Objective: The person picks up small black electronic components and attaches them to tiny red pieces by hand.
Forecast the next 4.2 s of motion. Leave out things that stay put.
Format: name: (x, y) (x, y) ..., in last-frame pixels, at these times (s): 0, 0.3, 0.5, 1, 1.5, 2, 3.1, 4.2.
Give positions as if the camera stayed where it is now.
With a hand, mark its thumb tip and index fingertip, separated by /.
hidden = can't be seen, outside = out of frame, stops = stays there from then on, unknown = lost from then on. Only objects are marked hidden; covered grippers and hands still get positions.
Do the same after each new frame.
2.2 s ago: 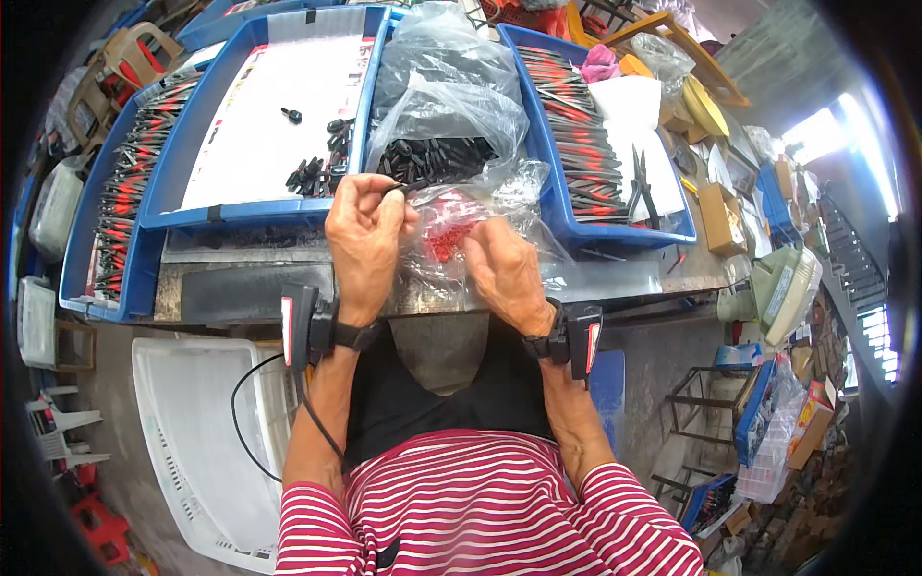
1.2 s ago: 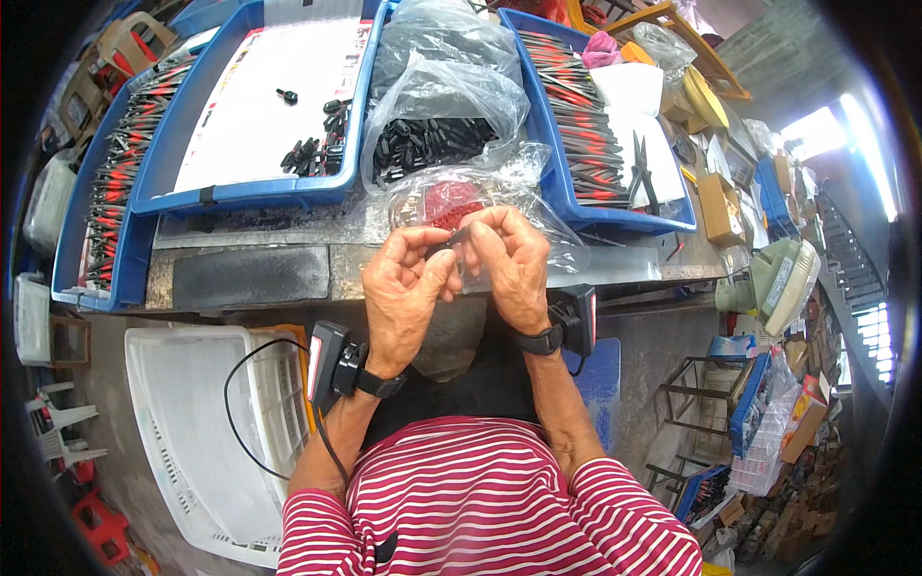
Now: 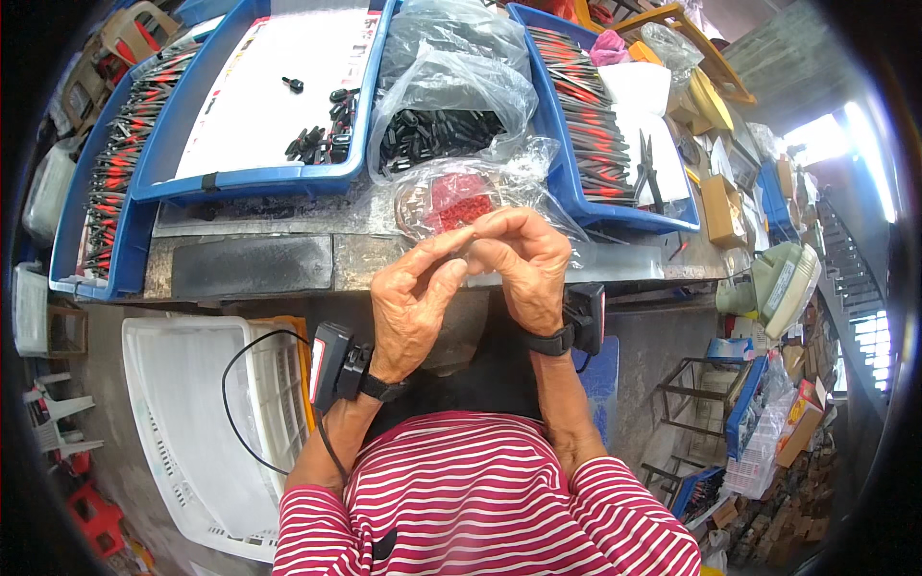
small black plastic component: (461, 253) (466, 260) (468, 262) (454, 250) (443, 263) (443, 282) (337, 95) hidden
left hand: (464, 265)/(469, 231) (466, 272)/(471, 236) (466, 275)/(471, 241) (460, 263)/(458, 230) (451, 273)/(455, 245) (442, 291)/(435, 269) (324, 117)/(334, 91) (425, 142)/(415, 134)
right hand: (478, 242)/(480, 228) (480, 250)/(486, 241) (479, 253)/(485, 244) (473, 242)/(477, 239) (476, 253)/(473, 242) (469, 282)/(464, 270) (462, 232)/(468, 225) (478, 220)/(478, 217)

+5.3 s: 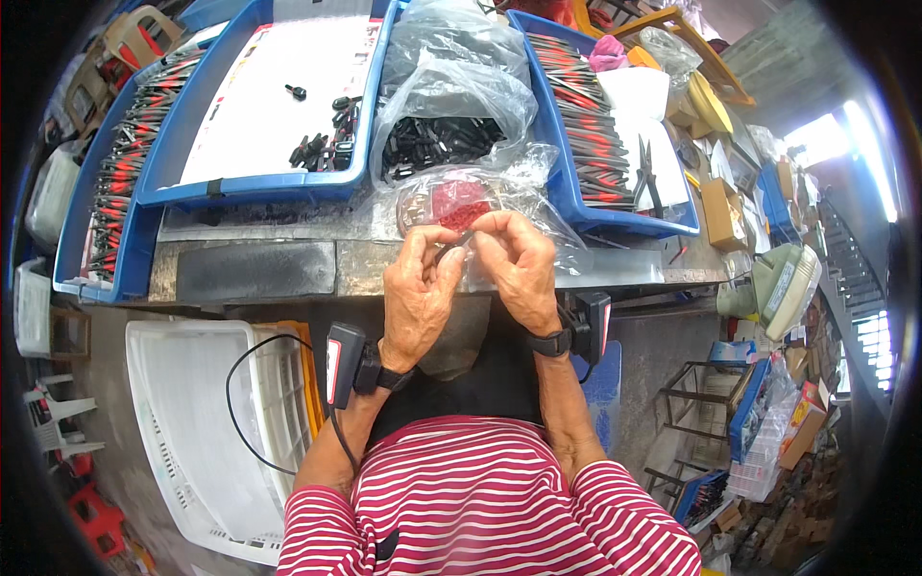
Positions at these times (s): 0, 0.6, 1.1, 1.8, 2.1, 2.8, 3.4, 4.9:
small black plastic component: (452, 245) (458, 255) (452, 245) (447, 257) (441, 278) (439, 300) (419, 260) hidden
left hand: (458, 254)/(450, 240) (460, 265)/(457, 252) (453, 256)/(462, 230) (445, 260)/(450, 244) (445, 283)/(448, 269) (443, 312)/(433, 292) (425, 266)/(418, 249) (435, 154)/(446, 145)
right hand: (478, 236)/(475, 229) (474, 254)/(477, 239) (471, 261)/(474, 231) (482, 259)/(476, 242) (477, 273)/(470, 264) (469, 301)/(466, 289) (470, 262)/(466, 249) (474, 234)/(475, 228)

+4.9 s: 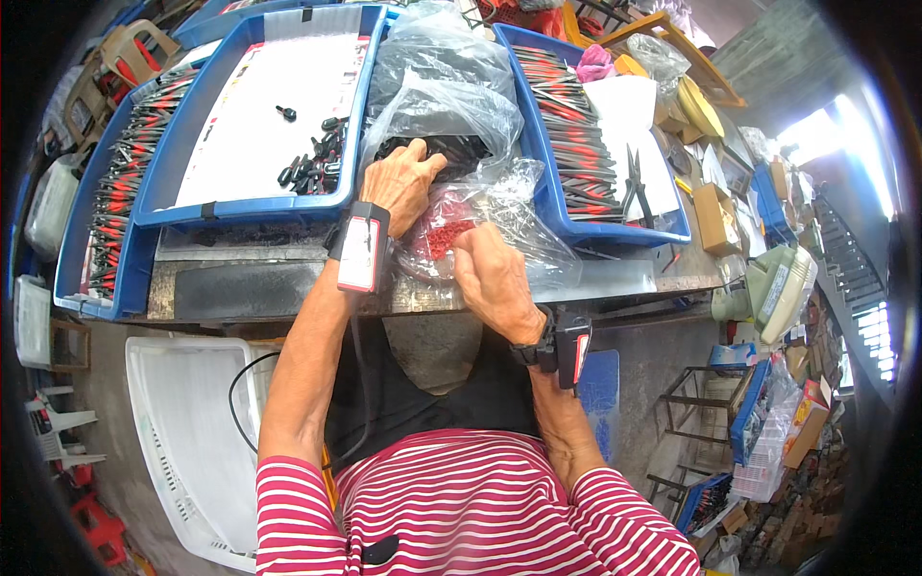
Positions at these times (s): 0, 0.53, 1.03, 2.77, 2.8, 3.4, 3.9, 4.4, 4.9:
small black plastic component: hidden (417, 161) (445, 256) (443, 270) (443, 270) (444, 281) (429, 303) (434, 316) (299, 145)
left hand: (424, 172)/(434, 162) (417, 165)/(420, 150) (446, 266)/(450, 250) (443, 286)/(441, 256) (442, 285)/(441, 257) (441, 293)/(446, 268) (435, 315)/(427, 288) (442, 323)/(432, 303) (299, 151)/(298, 137)
right hand: (463, 251)/(463, 245) (471, 244)/(475, 242) (477, 247)/(476, 246) (457, 297)/(458, 263) (455, 299)/(457, 263) (473, 286)/(470, 274) (463, 299)/(461, 292) (449, 318)/(446, 306) (469, 249)/(466, 240)

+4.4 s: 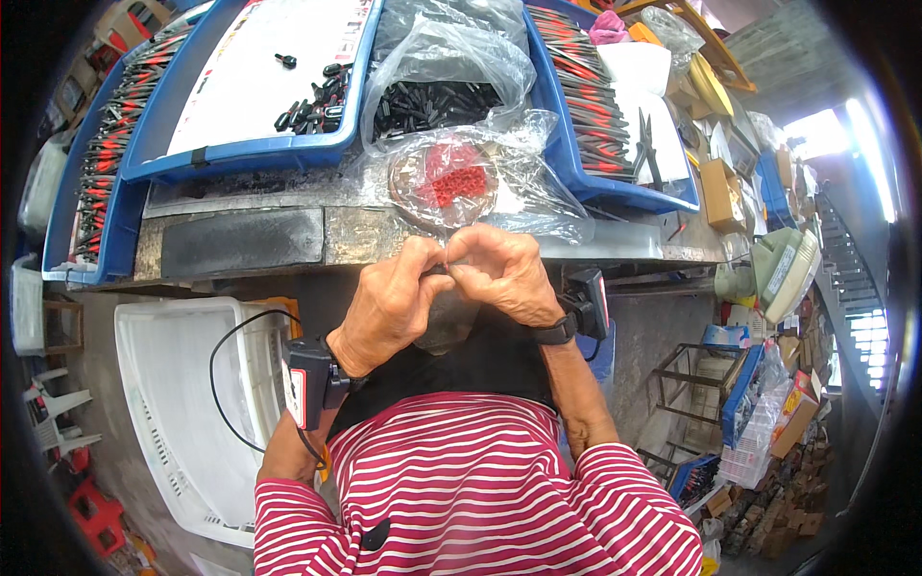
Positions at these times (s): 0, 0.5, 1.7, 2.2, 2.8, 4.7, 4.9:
small black plastic component: (438, 268) (300, 83) hidden hidden hidden hidden hidden
small black plastic component: hidden hidden hidden hidden (455, 218) (475, 229) (472, 242)
left hand: (446, 276)/(437, 253) (300, 88)/(299, 75) (413, 115)/(425, 107) (452, 132)/(455, 113) (454, 230)/(452, 212) (477, 228)/(486, 219) (469, 242)/(479, 234)
right hand: (453, 271)/(451, 258) (476, 199)/(474, 189) (466, 197)/(471, 194) (479, 198)/(480, 196) (480, 212)/(485, 205) (480, 273)/(492, 223) (482, 291)/(489, 242)

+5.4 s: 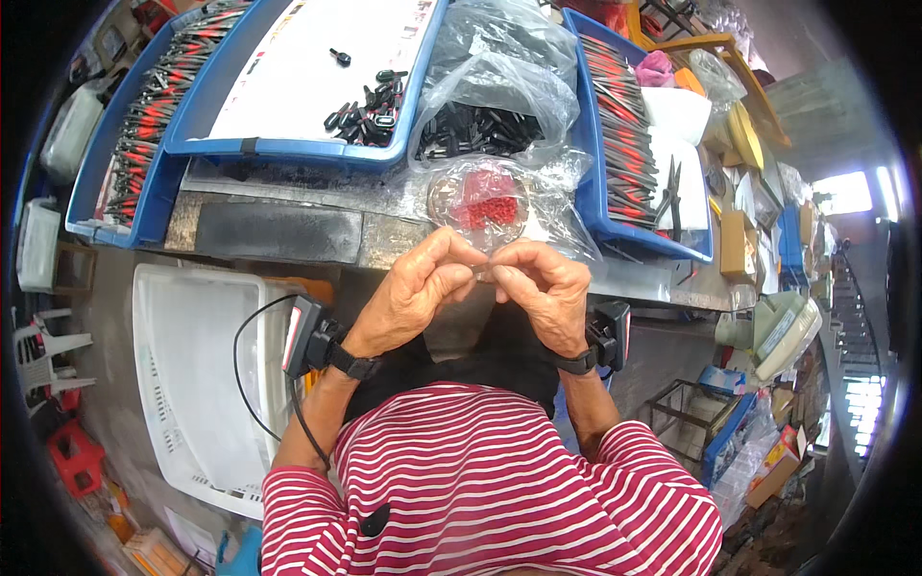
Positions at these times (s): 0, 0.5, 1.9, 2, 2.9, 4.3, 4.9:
small black plastic component: (478, 271) (481, 269) (340, 70) (332, 81) (312, 110) stops
left hand: (465, 272)/(477, 266) (468, 267)/(468, 254) (341, 80)/(349, 68) (332, 83)/(339, 70) (456, 143)/(453, 134) (455, 231)/(470, 212) (457, 253)/(454, 240)
right hand: (497, 273)/(493, 259) (499, 271)/(496, 259) (686, 513)/(672, 520) outside outside (494, 223)/(496, 218) (491, 228)/(492, 223)

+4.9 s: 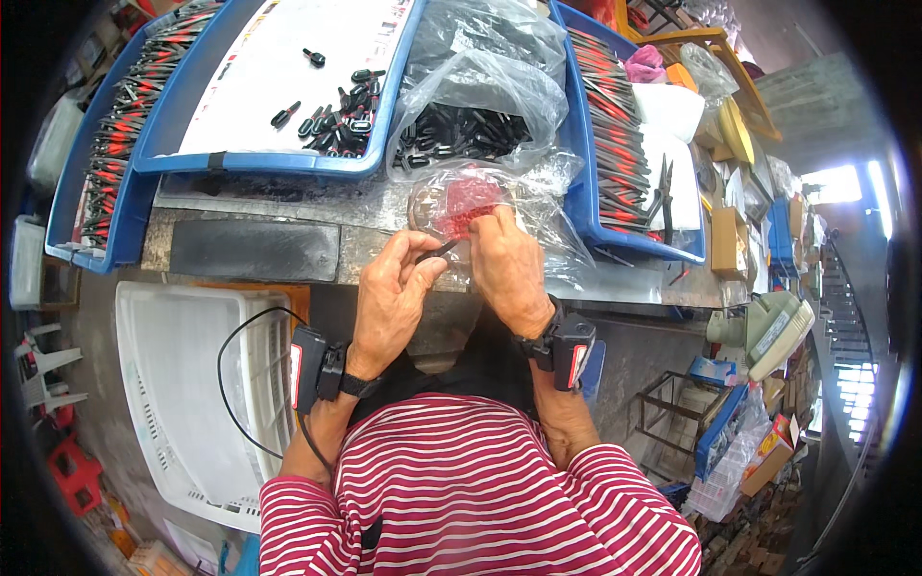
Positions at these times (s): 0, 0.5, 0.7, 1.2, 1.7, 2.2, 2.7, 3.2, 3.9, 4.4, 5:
small black plastic component: (436, 252) (439, 251) (439, 252) (441, 253) (457, 250) (466, 251) (465, 247) (465, 249) (468, 249) (459, 264) (447, 282)
left hand: (440, 264)/(437, 250) (442, 262)/(443, 250) (441, 263)/(441, 251) (445, 264)/(444, 251) (460, 262)/(464, 242) (465, 263)/(474, 235) (463, 265)/(466, 232) (467, 262)/(470, 229) (459, 260)/(471, 234) (456, 278)/(465, 251) (448, 294)/(448, 258)
right hand: (476, 234)/(477, 229) (479, 229)/(480, 225) (476, 236)/(477, 229) (481, 231)/(482, 227) (485, 243)/(487, 239) (485, 247)/(485, 244) (476, 258)/(480, 238) (486, 265)/(487, 244) (484, 270)/(488, 247) (493, 261)/(492, 248) (480, 282)/(479, 270)

